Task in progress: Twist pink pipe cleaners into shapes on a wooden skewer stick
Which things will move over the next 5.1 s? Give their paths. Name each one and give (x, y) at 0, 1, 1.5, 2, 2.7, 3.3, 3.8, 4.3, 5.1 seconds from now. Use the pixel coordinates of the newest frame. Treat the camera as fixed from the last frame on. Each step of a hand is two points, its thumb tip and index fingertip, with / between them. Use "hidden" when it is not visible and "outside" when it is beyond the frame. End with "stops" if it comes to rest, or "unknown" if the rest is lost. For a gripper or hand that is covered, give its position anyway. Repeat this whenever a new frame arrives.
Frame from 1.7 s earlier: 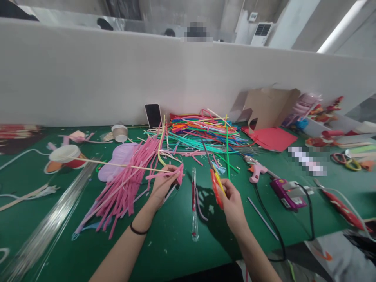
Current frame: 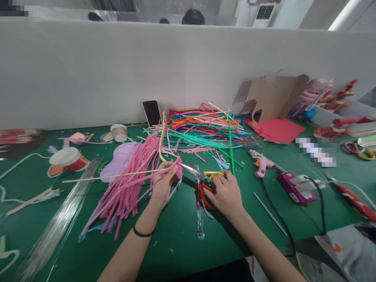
wooden skewer with pink pipe cleaner shape: (126, 174) (127, 175) (125, 175) (126, 175) (142, 167) (146, 165) (140, 165) stops
scissors with red and yellow handles: (203, 180) (199, 174) (199, 173) (212, 170) (219, 166) stops
left hand: (178, 168)/(173, 165) (182, 168)/(177, 165) (181, 168)/(178, 165) (180, 167)/(175, 163) (189, 174)/(187, 168) (191, 175)/(189, 170) (191, 177)/(189, 171) (190, 174)/(189, 171) (191, 174)/(187, 181)
right hand: (205, 187)/(209, 178) (198, 180)/(204, 174) (199, 179)/(205, 175) (210, 170)/(217, 171) (193, 162)/(190, 166) (194, 166)/(192, 169) (194, 167)/(193, 170) (193, 166)/(193, 169) (191, 167)/(192, 173)

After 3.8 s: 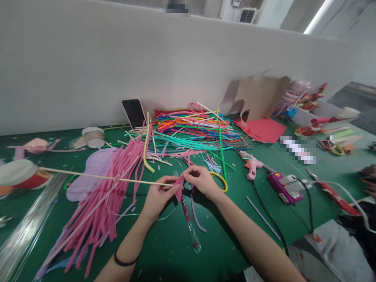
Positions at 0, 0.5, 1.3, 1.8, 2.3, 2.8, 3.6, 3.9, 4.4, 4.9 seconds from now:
wooden skewer with pink pipe cleaner shape: (117, 179) (119, 178) (118, 181) (112, 185) (113, 184) (113, 184) (107, 192) (109, 190) (108, 191) (113, 188)
left hand: (181, 187)/(178, 180) (179, 184)/(178, 180) (180, 184)/(177, 193) (177, 183)/(173, 192) (178, 184)/(173, 194) (181, 188)/(179, 195) (181, 189)/(181, 198) (178, 183)/(179, 197) (180, 185)/(178, 200) (178, 184)/(173, 200)
right hand: (183, 176)/(183, 179) (182, 175)/(183, 178) (180, 176)/(181, 183) (177, 177)/(179, 185) (177, 179)/(179, 184) (177, 179)/(178, 183) (176, 183)/(179, 185) (177, 182)/(178, 185) (178, 177)/(179, 185) (178, 177)/(180, 184)

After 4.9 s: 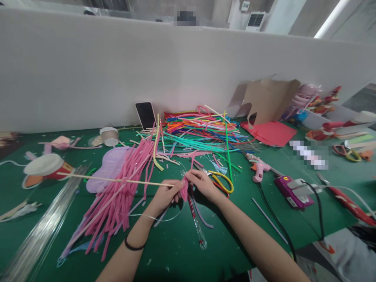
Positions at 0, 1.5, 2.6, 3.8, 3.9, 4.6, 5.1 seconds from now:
wooden skewer with pink pipe cleaner shape: (128, 181) (139, 157) (126, 183) (148, 213) (152, 214) (166, 219) (194, 221)
short pink pipe cleaner: (196, 163) (195, 164) (194, 161) (189, 166) (188, 167) (182, 176) (180, 178)
left hand: (186, 181)/(181, 196) (168, 169)/(167, 175) (175, 172)/(175, 170) (172, 174)/(173, 168) (173, 174)/(173, 168) (176, 179)/(182, 170) (175, 178)/(176, 171)
right hand: (186, 174)/(188, 182) (193, 174)/(195, 175) (201, 165)/(196, 162) (196, 165)/(193, 165) (195, 166)/(192, 167) (188, 175)/(185, 175) (189, 175)/(188, 179)

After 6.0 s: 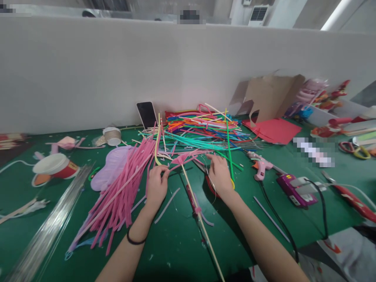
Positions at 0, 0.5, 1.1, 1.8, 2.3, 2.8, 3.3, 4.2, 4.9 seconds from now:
wooden skewer with pink pipe cleaner shape: (197, 211) (194, 216) (197, 216) (198, 212) (199, 212) (198, 211) (202, 213) (178, 228) (179, 227)
short pink pipe cleaner: (185, 161) (186, 170) (183, 171) (182, 169) (182, 175) (182, 176) (183, 175) (180, 171) (179, 173)
left hand: (168, 171)/(169, 174) (169, 172)/(171, 174) (170, 172)/(170, 175) (171, 171)/(173, 168) (175, 173)/(175, 170) (176, 173)/(176, 171) (175, 172)/(177, 173) (168, 169)/(169, 168) (174, 172)/(172, 169)
right hand: (212, 164)/(204, 157) (208, 161)/(201, 158) (196, 169)/(196, 169) (197, 171)/(193, 170) (192, 172)/(188, 172) (192, 170)/(189, 169) (192, 172)/(189, 171) (192, 170)/(189, 171) (187, 175)/(182, 175)

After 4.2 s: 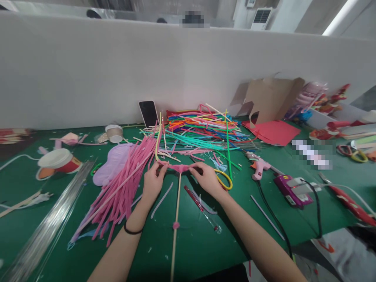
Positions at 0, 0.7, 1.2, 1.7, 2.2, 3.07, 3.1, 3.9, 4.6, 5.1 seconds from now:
wooden skewer with pink pipe cleaner shape: (176, 223) (177, 222) (179, 221) (180, 228) (182, 229) (186, 218) (187, 218) (201, 224) (200, 213) (197, 209)
short pink pipe cleaner: (179, 168) (178, 171) (178, 170) (180, 167) (183, 166) (184, 170) (184, 170) (186, 170) (182, 174) (187, 164)
left hand: (168, 166)/(169, 166) (174, 170)/(172, 166) (173, 170)/(175, 169) (177, 172)/(179, 171) (178, 172)/(180, 170) (172, 171)/(173, 173) (172, 171)/(173, 174) (178, 180)/(180, 170) (174, 176)/(173, 165) (164, 165)/(165, 160)
right hand: (191, 168)/(188, 169) (187, 173)/(182, 172) (185, 173)/(180, 171) (181, 174)/(177, 173) (179, 175)/(178, 176) (192, 167)/(194, 169) (192, 167)/(194, 169) (188, 171)/(189, 161) (187, 178)/(185, 175) (197, 161)/(198, 159)

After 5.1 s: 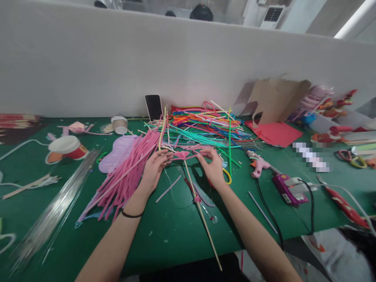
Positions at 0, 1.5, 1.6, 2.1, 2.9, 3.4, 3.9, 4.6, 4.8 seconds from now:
wooden skewer with pink pipe cleaner shape: (197, 200) (196, 206) (198, 207) (193, 217) (197, 218) (200, 213) (188, 215) (187, 218) (186, 218)
short pink pipe cleaner: (189, 157) (173, 168) (173, 170) (163, 182) (162, 182) (168, 169) (189, 158) (189, 165) (193, 168)
left hand: (167, 157)/(168, 152) (165, 158)/(165, 152) (168, 160)/(166, 152) (171, 165)/(171, 167) (172, 166)/(173, 166) (156, 151)/(166, 154) (175, 166)/(172, 154) (173, 163)/(172, 160) (174, 164)/(172, 161)
right hand: (200, 155)/(200, 153) (188, 166)/(184, 162) (185, 167)/(183, 164) (174, 176)/(173, 175) (173, 175)/(176, 172) (175, 165)/(175, 169) (178, 166)/(176, 167) (188, 162)/(186, 162) (200, 155)/(194, 152)

